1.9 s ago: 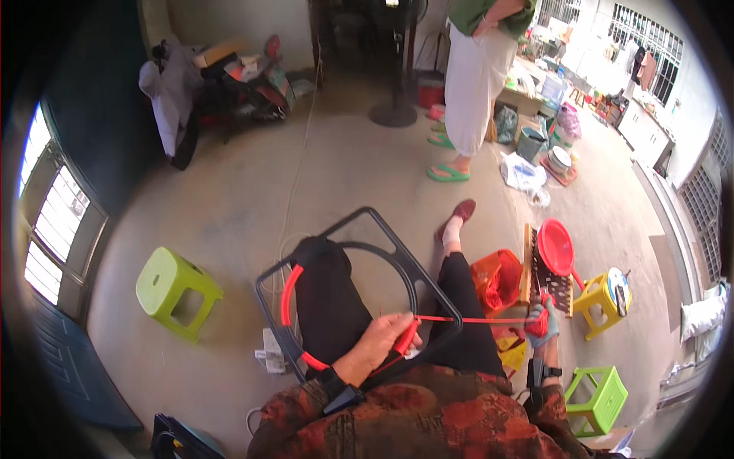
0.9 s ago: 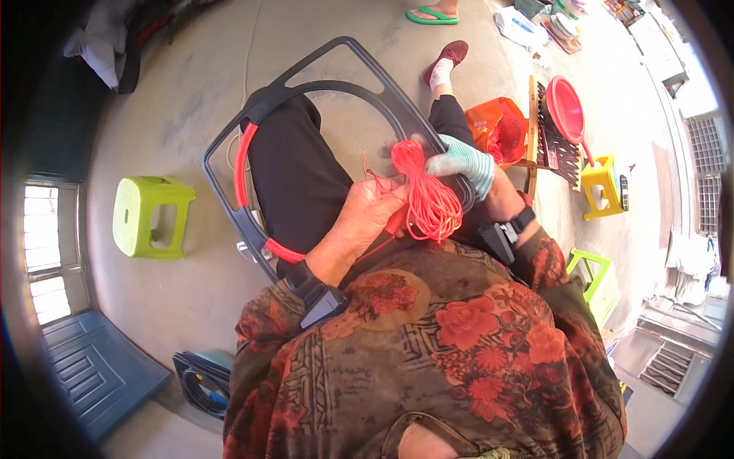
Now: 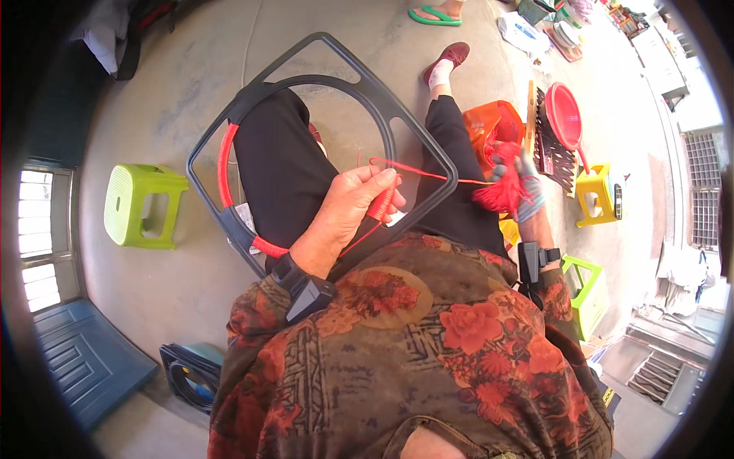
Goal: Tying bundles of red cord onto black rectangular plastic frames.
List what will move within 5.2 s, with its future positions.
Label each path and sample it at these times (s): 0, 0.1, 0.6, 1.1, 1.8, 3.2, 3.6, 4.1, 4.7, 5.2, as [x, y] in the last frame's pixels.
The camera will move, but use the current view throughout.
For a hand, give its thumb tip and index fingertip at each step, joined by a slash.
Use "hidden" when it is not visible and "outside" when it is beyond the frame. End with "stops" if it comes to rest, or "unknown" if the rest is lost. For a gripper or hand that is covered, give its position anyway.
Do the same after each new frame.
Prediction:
black rectangular plastic frame: [315, 163] [314, 163] [323, 163] [323, 163] [317, 162] [312, 160] [314, 164] [338, 156] [317, 164] [306, 166]
bundle of red cord: [503, 184] [526, 200] [453, 145] [429, 181] [514, 178] [431, 171] [441, 179] [438, 176] [422, 179] [540, 189]
left hand: [388, 171]/[396, 183] [387, 169]/[395, 181] [393, 177]/[400, 191] [398, 185]/[405, 198] [390, 170]/[397, 184] [391, 171]/[395, 182] [386, 169]/[397, 180] [412, 185]/[422, 200] [394, 176]/[401, 190] [376, 164]/[386, 177]
right hand: [520, 151]/[503, 153] [543, 162]/[526, 162] [454, 136]/[452, 128] [413, 138]/[383, 139] [538, 163]/[519, 160] [409, 158]/[408, 165] [431, 144]/[421, 155] [420, 161]/[396, 151] [430, 164]/[412, 164] [559, 168]/[543, 168]

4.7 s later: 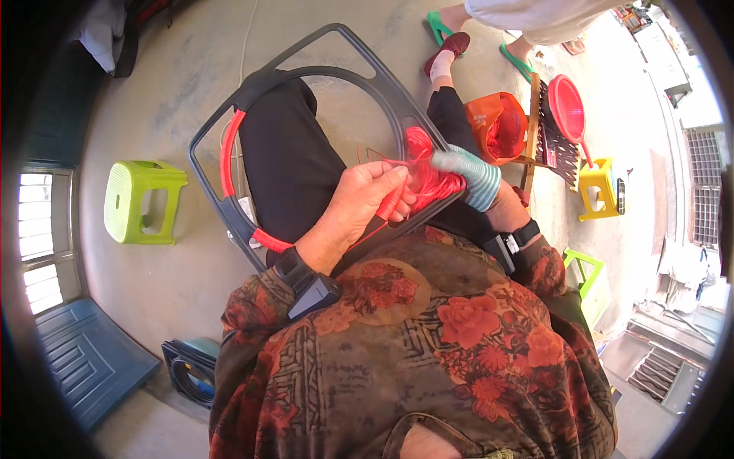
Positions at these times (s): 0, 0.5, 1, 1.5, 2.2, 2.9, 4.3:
bundle of red cord: [427, 170] [543, 181] [481, 143] [428, 158] [422, 180] [529, 190] [431, 183]
left hand: [399, 166]/[406, 181] [381, 155]/[390, 168] [386, 155]/[396, 168] [404, 172]/[411, 185] [396, 167]/[401, 179] [380, 153]/[389, 163] [406, 171]/[410, 184]
right hand: [436, 154]/[417, 154] [562, 161]/[546, 161] [483, 131]/[483, 122] [438, 107]/[393, 121] [414, 171]/[410, 150] [539, 157]/[533, 159] [414, 153]/[399, 140]

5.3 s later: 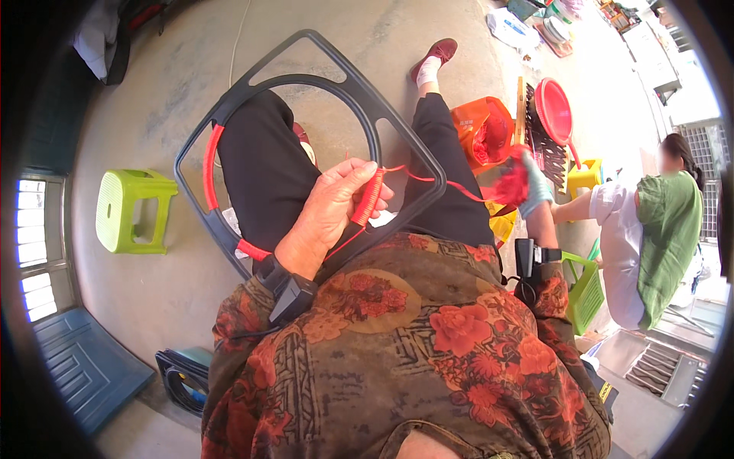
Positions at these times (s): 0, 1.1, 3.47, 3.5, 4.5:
black rectangular plastic frame: [303, 162] [303, 161] [308, 165] [309, 165] [290, 171]
bundle of red cord: [510, 184] [458, 182] [470, 168] [461, 163] [479, 188]
left hand: [369, 163]/[377, 176] [378, 167]/[386, 179] [376, 174]/[382, 186] [377, 177]/[384, 188] [365, 175]/[373, 187]
right hand: [522, 151]/[516, 153] [453, 165]/[444, 164] [470, 148]/[469, 133] [459, 147]/[459, 128] [475, 167]/[466, 168]

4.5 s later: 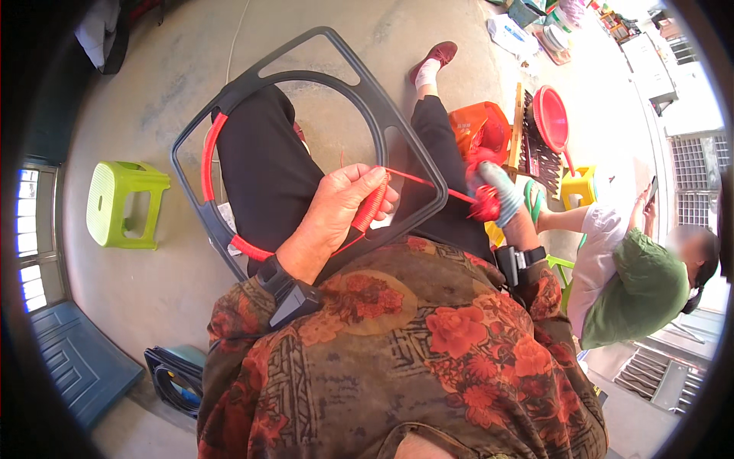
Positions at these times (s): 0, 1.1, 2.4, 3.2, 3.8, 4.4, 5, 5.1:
black rectangular plastic frame: [303, 160] [324, 170] [344, 158] [323, 164] [323, 162] [330, 158] [320, 160] [320, 159]
bundle of red cord: [483, 187] [398, 171] [364, 154] [471, 202] [516, 180] [399, 175] [478, 199] [511, 196]
left hand: [379, 168]/[385, 180] [377, 176]/[379, 183] [403, 182]/[409, 189] [396, 178]/[401, 190] [393, 176]/[405, 190] [403, 187]/[413, 200] [391, 173]/[397, 187] [391, 173]/[398, 186]
right hand: [480, 167]/[470, 168] [389, 175]/[378, 165] [390, 130]/[374, 131] [463, 176]/[451, 182] [539, 153]/[523, 153] [411, 133]/[381, 142] [481, 176]/[469, 174] [515, 171]/[504, 173]

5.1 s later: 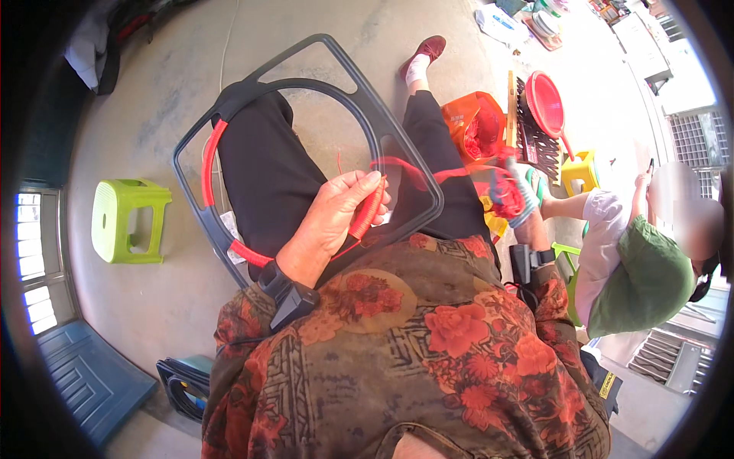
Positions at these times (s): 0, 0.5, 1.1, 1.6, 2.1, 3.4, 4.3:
black rectangular plastic frame: [302, 165] [309, 167] [323, 167] [315, 167] [308, 164] stops
bundle of red cord: [505, 187] [483, 181] [414, 174] [406, 195] [509, 196] [404, 193] [419, 120]
left hand: [373, 173]/[382, 185] [371, 175]/[375, 186] [386, 183]/[392, 187] [384, 180]/[388, 189] [375, 171]/[383, 184] [378, 174]/[384, 183] [379, 177]/[387, 188]
right hand: [507, 161]/[497, 163] [489, 159]/[491, 155] [399, 134]/[383, 144] [412, 184]/[394, 173] [518, 162]/[507, 163] [408, 189]/[394, 176] [415, 113]/[417, 107]

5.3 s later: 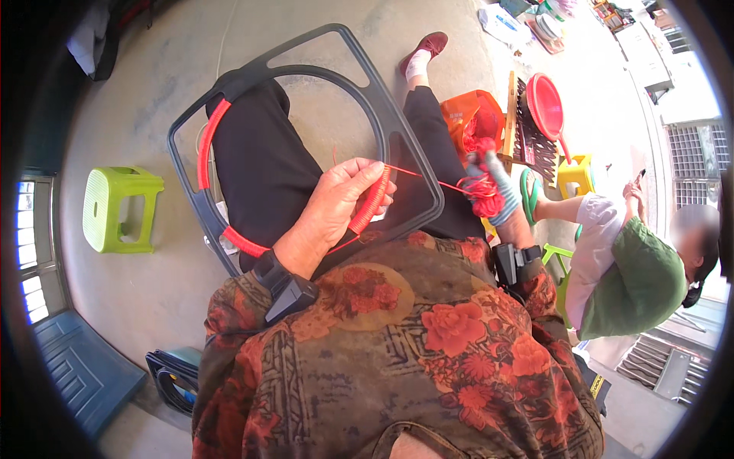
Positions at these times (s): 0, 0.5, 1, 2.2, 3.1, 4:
bundle of red cord: [483, 184] [367, 126] [384, 167] [455, 157] [397, 197] [513, 166]
left hand: [377, 161]/[383, 176] [378, 177]/[385, 187] [375, 173]/[383, 169] [372, 157]/[390, 169] stops
right hand: [485, 150]/[466, 158] [399, 104]/[395, 103] [392, 128]/[371, 128] [474, 131]/[468, 131] [395, 178]/[390, 167] [535, 138]/[522, 138]

